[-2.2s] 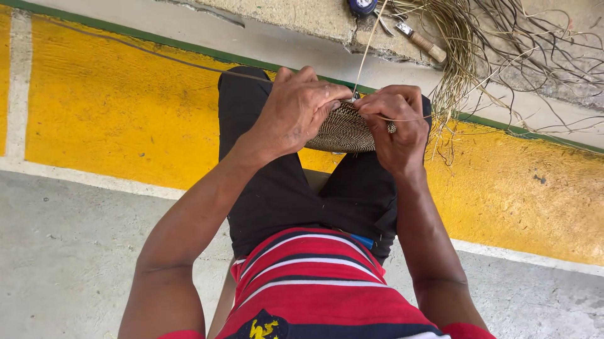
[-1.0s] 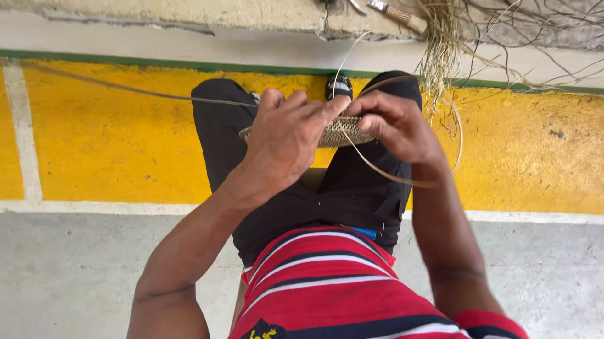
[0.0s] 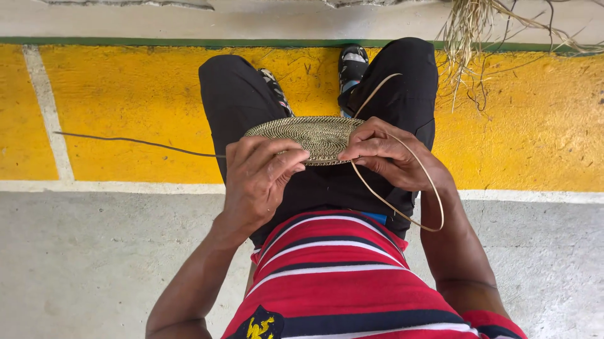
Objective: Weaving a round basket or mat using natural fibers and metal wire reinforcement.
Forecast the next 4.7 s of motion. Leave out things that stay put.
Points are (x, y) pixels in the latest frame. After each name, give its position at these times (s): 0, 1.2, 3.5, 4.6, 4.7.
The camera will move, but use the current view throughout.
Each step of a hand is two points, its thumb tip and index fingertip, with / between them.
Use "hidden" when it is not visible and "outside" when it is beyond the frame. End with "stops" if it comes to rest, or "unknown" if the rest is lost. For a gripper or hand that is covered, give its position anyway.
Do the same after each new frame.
round woven fiber mat: (307, 140) (313, 114) stops
pale fiber weaving strand: (411, 220) (404, 148) (363, 40) (372, 26) (373, 33)
left hand: (305, 166)/(307, 154) (338, 105)/(341, 94) (331, 90)/(343, 79) (327, 90)/(345, 74) (328, 90)/(345, 74)
right hand: (357, 166)/(343, 155) (364, 85)/(364, 71) (490, 8)/outside (353, 106)/(360, 102) (355, 103)/(360, 99)

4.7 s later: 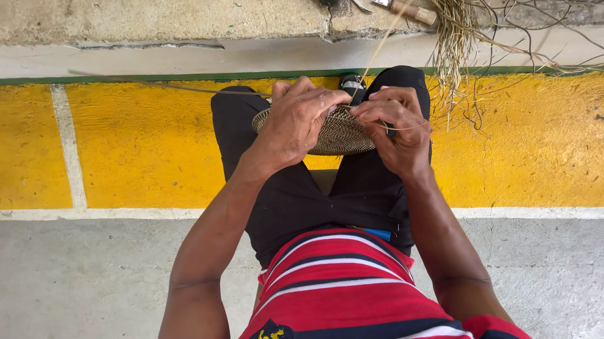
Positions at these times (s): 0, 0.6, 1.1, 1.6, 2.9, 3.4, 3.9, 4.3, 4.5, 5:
pale fiber weaving strand: (370, 60) (380, 61) (378, 203) (405, 182) (370, 110) (344, 54) (381, 83) (360, 64) (400, 59) (346, 83)
left hand: (334, 110)/(348, 96) (333, 114)/(352, 96) (325, 134)/(354, 117) (341, 113)/(362, 92) (332, 115)/(350, 98) (336, 112)/(353, 100) (338, 112)/(353, 105) (336, 102)/(341, 98) stops
right hand: (358, 120)/(362, 116) (352, 119)/(356, 115) (348, 123)/(341, 116) (359, 71)/(349, 71) (367, 91)/(366, 90) outside/(346, 12) (357, 1)/(348, 22) outside (528, 7)/outside (350, 140)/(342, 134)

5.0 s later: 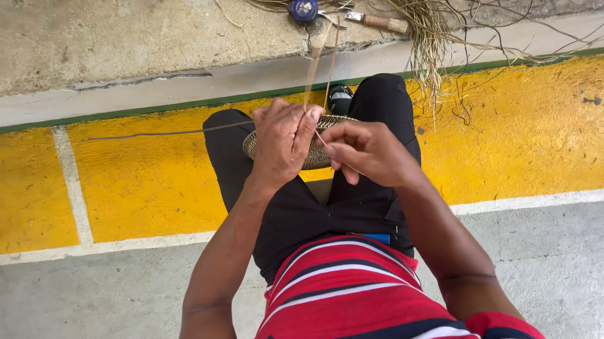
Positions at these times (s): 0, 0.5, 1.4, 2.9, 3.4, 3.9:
pale fiber weaving strand: (326, 94) (338, 69) (349, 76) (357, 109) (342, 90) (321, 61)
left hand: (317, 114)/(319, 111) (311, 124)/(323, 109) (308, 125)/(323, 108) (310, 123)/(322, 113) stops
right hand: (336, 147)/(328, 143) (338, 130)/(341, 124) (331, 127)/(329, 118) (325, 93)/(315, 88) unknown

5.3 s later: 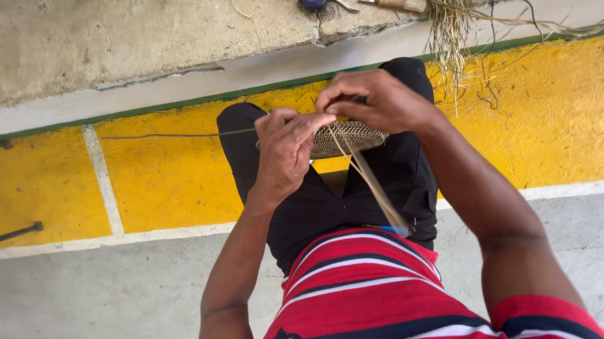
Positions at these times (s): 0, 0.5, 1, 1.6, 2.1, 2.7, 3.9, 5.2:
pale fiber weaving strand: (373, 188) (343, 156) (321, 87) (309, 75) (314, 73) (325, 70) (366, 139) (311, 74)
left hand: (320, 132)/(331, 116) (318, 124)/(331, 113) (321, 124)/(334, 114) (321, 124)/(331, 117) (320, 110)/(327, 101) (320, 114)/(325, 103) (317, 120)/(326, 104) (322, 128)/(330, 119)
right hand: (333, 112)/(325, 101) (333, 100)/(322, 83) (324, 23)/(314, 23) outside unknown

